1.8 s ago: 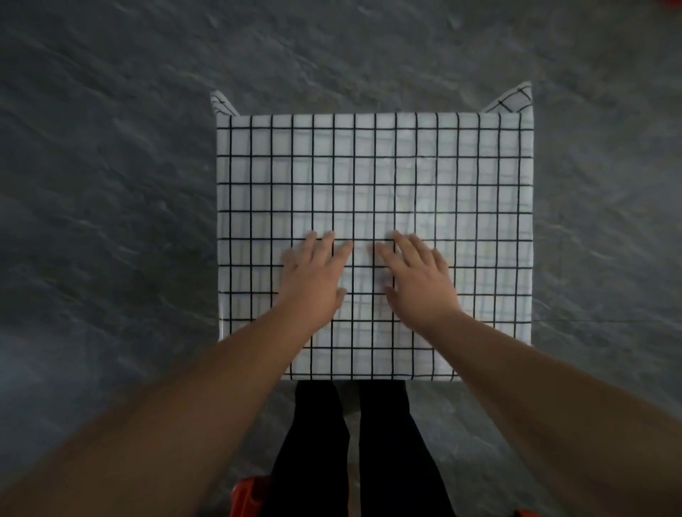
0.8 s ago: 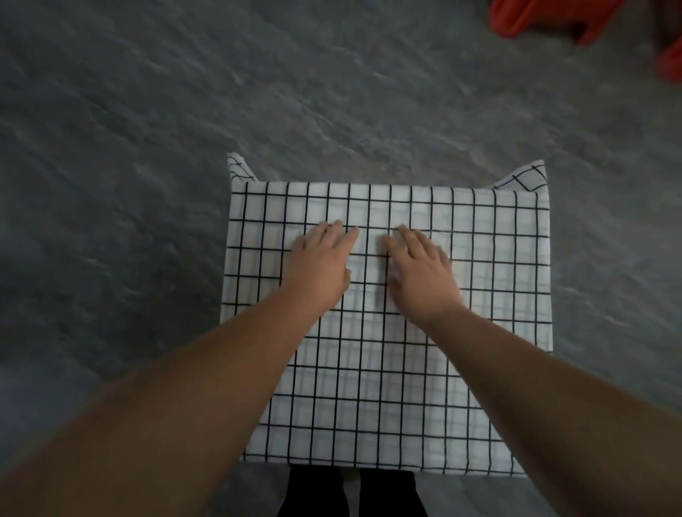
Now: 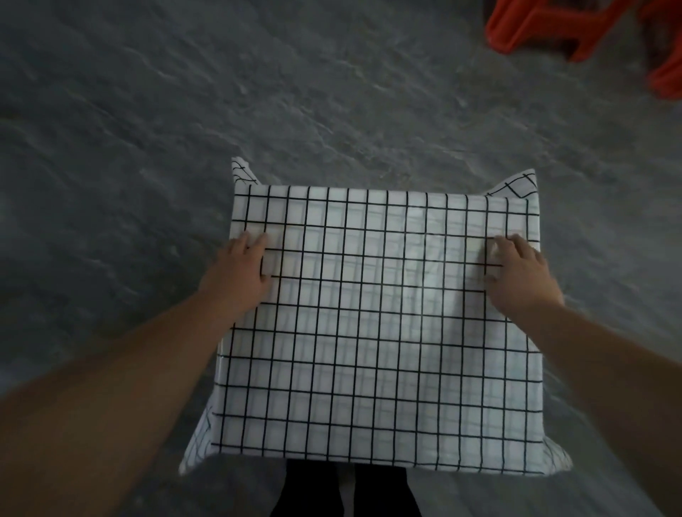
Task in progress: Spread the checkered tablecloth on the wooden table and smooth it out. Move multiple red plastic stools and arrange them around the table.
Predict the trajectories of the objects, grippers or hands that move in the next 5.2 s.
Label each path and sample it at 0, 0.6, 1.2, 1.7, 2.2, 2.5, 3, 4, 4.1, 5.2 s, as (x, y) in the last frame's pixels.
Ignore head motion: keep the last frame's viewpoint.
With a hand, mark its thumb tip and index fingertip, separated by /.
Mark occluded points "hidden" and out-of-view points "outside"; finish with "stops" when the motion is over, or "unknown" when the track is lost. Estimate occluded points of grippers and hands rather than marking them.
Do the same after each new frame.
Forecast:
left hand: (265, 275)/(261, 233) (304, 426)/(278, 314) unknown
right hand: (491, 276)/(498, 238) (595, 447)/(600, 320) unknown

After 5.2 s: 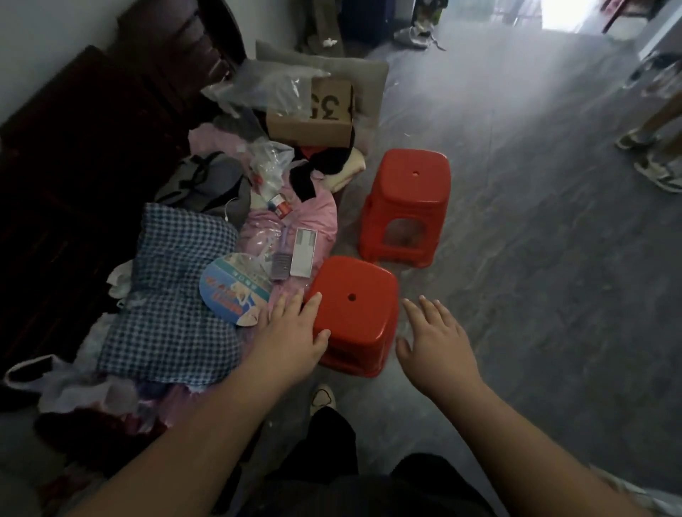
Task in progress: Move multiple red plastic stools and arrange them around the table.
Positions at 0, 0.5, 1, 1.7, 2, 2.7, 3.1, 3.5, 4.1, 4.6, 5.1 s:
red plastic stool: (352, 309) (355, 310) (354, 319) (387, 290) (415, 283) (483, 330) (529, 472) outside outside outside outside
left hand: (327, 323)/(314, 285) (328, 286)/(318, 266) (333, 291)/(315, 277) (355, 265)/(332, 252) (384, 249)/(353, 229) (478, 248)/(459, 212) (584, 442)/(572, 370) outside outside outside outside
right hand: (400, 330)/(409, 293) (375, 303)/(391, 286) (372, 307)/(391, 307) (423, 276)/(447, 274) (471, 273)/(505, 274) (537, 342)/(596, 391) outside outside outside outside outside

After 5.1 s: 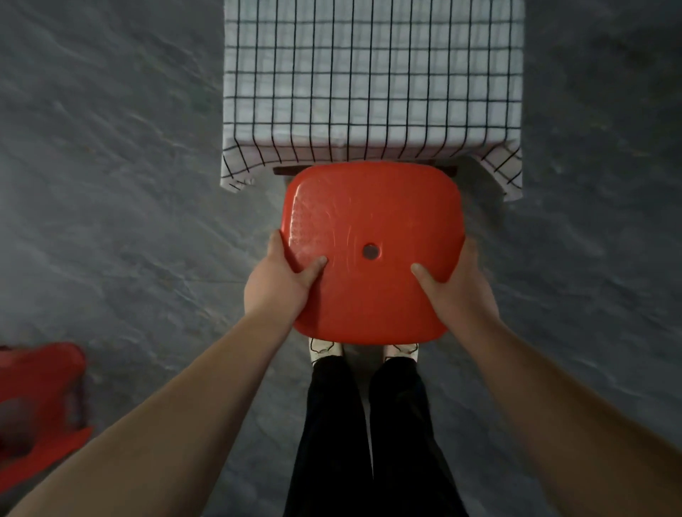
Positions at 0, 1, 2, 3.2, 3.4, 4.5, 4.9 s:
red plastic stool: (372, 253) (358, 256) stops
red plastic stool: (41, 410) (41, 410) (41, 410) (41, 410) (41, 410) outside outside
left hand: (323, 255)/(281, 231) (246, 304)/(207, 234) unknown
right hand: (413, 263)/(462, 236) (498, 297)/(491, 200) unknown

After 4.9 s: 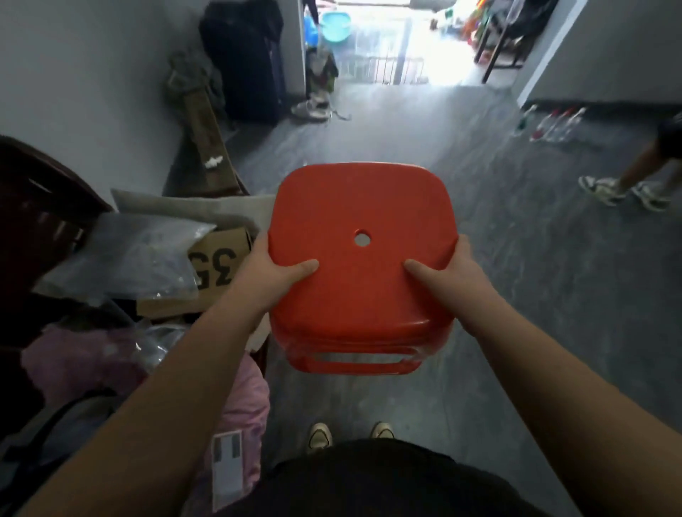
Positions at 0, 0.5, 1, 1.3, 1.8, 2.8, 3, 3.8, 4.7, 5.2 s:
red plastic stool: (362, 259) (399, 262) (527, 297) (623, 329) outside outside outside outside outside (539, 511)
left hand: (321, 260)/(285, 230) (369, 251)/(335, 209) (601, 277)/(547, 229) outside outside outside outside outside outside outside
right hand: (405, 259)/(444, 237) (458, 282)/(508, 261) (675, 334)/outside outside outside outside outside outside outside outside

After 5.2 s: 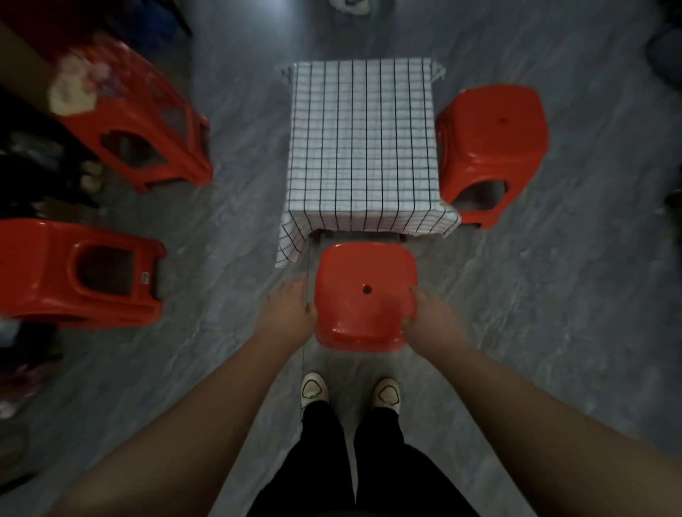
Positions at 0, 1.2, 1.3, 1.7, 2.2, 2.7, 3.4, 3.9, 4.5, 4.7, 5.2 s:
red plastic stool: (72, 273) (72, 273) (72, 273) (72, 273) (72, 273) (72, 273) (104, 275) (98, 270) outside outside outside
left hand: (311, 303)/(303, 274) outside outside outside outside outside outside outside outside outside outside
right hand: (408, 317)/(414, 287) outside outside outside outside outside outside outside outside outside outside

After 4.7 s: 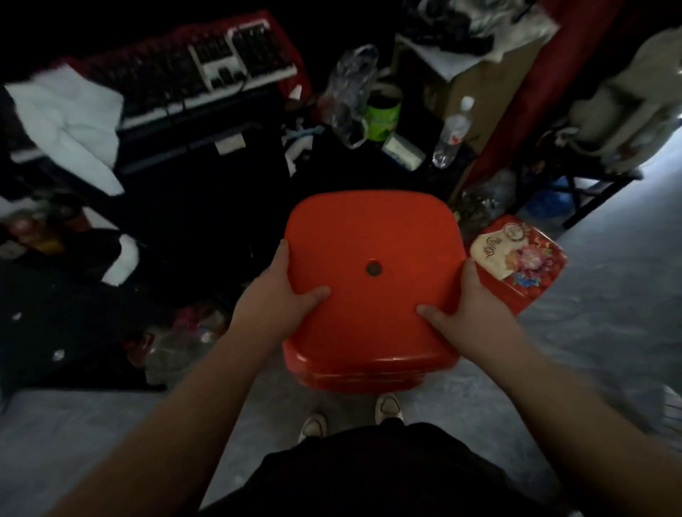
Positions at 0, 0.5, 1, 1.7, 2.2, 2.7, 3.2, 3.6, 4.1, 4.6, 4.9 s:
red plastic stool: (373, 284) (427, 317) (643, 444) (655, 429) (571, 414) (557, 418) stops
left hand: (327, 286)/(281, 234) (385, 299)/(366, 221) (642, 415)/(635, 320) (643, 403)/(664, 352) (558, 396)/(566, 364) (568, 393)/(561, 371) outside outside (596, 273)/(589, 230) (516, 188)/(520, 157) (547, 181)/(553, 156)
right hand: (416, 305)/(469, 252) (469, 369)/(559, 342) outside outside (590, 448)/(635, 463) (621, 460)/(626, 458) outside outside (677, 318)/outside (549, 226)/(582, 198) (588, 224)/(621, 203)

